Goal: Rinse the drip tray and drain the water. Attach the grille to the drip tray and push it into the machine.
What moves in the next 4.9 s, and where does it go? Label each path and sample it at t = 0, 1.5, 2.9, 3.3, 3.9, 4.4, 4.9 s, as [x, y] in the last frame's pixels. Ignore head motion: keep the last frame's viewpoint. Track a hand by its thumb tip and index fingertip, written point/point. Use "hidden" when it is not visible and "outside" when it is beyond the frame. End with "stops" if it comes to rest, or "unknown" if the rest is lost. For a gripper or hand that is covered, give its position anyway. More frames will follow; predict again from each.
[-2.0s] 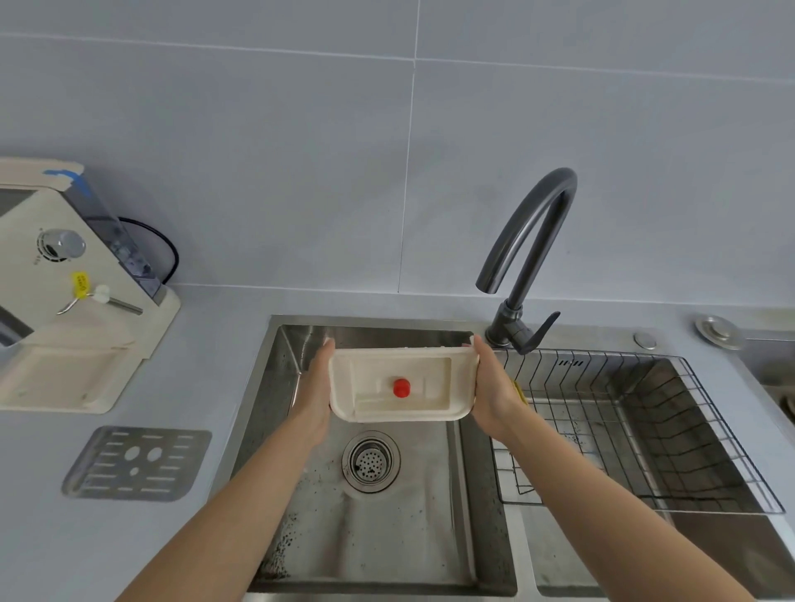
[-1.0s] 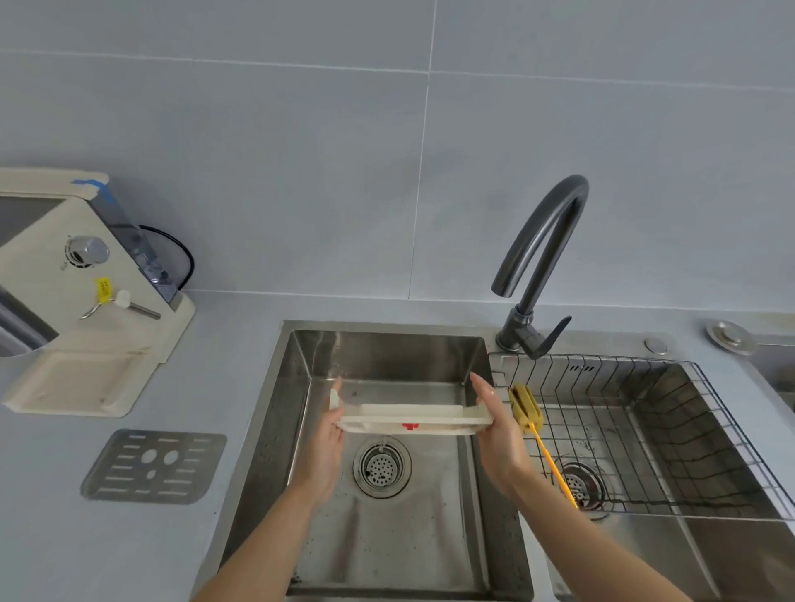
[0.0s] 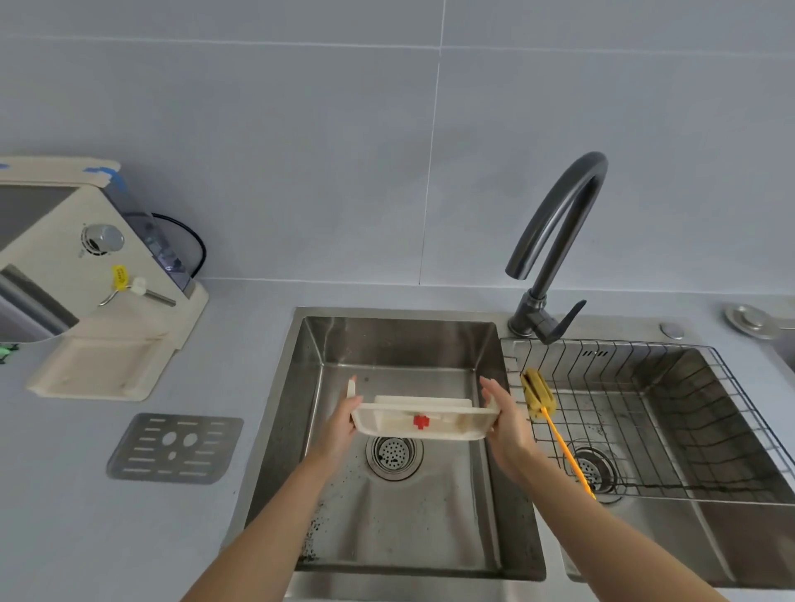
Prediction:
cream drip tray with red float: [422, 418] [421, 410] [265, 435] [170, 497] [123, 551] stops
left hand: [365, 396]/[362, 373] [365, 372]/[363, 371] [195, 409]/[206, 410] [99, 477]/[105, 490] [49, 537]/[50, 549] [62, 518]/[39, 533] [100, 444]/[112, 428]
right hand: [485, 379]/[473, 369] [477, 365]/[469, 373] [329, 430]/[320, 389] [232, 494]/[241, 451] [185, 542]/[203, 493] [180, 514]/[222, 485] [197, 439]/[215, 437]

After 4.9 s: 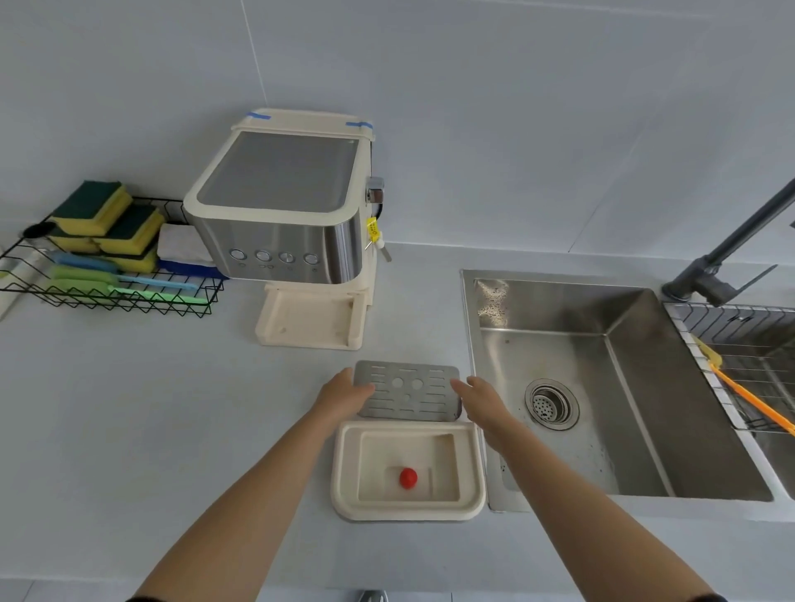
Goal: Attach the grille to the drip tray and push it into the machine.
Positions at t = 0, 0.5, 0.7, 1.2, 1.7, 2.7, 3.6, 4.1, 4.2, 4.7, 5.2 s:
cream drip tray with red float: [409, 470] [409, 470] [409, 470] [409, 470] [409, 470] [409, 470] [406, 470] [410, 471] [413, 468] [379, 420] [306, 373]
slotted metal grille: [406, 391] [406, 390] [406, 393] [408, 383] [420, 409] [408, 464] [406, 461] [405, 462] [408, 460] [375, 413] [308, 368]
left hand: [371, 382]/[358, 370] [363, 382]/[366, 379] [360, 385]/[360, 386] [352, 377]/[362, 368] [364, 401]/[360, 397] [352, 460]/[339, 456] [346, 456]/[323, 436] [346, 460]/[332, 433] [347, 459]/[332, 433] [313, 419]/[305, 399] [245, 362]/[249, 359]
right hand: [449, 380]/[450, 381] [456, 389]/[459, 385] [459, 390]/[463, 387] [457, 396]/[458, 390] [475, 400]/[484, 409] [462, 449]/[485, 452] [458, 465]/[464, 444] [459, 474]/[474, 425] [461, 472]/[474, 420] [429, 416]/[434, 369] [352, 371]/[357, 337]

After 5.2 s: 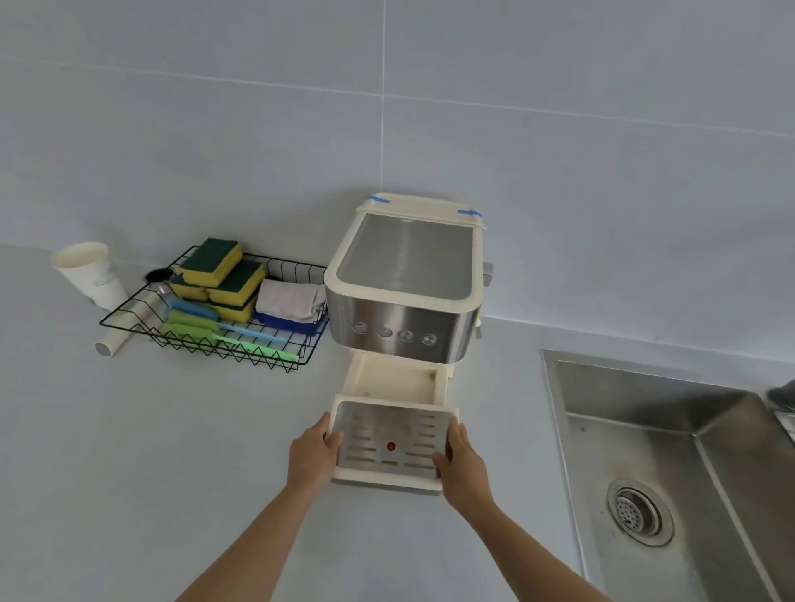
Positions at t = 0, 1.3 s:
cream drip tray with red float: [391, 446] [391, 397]
slotted metal grille: [391, 439] [393, 391]
left hand: [335, 427]/[336, 423] [352, 373]/[349, 385]
right hand: [439, 451]/[444, 414] [435, 399]/[434, 403]

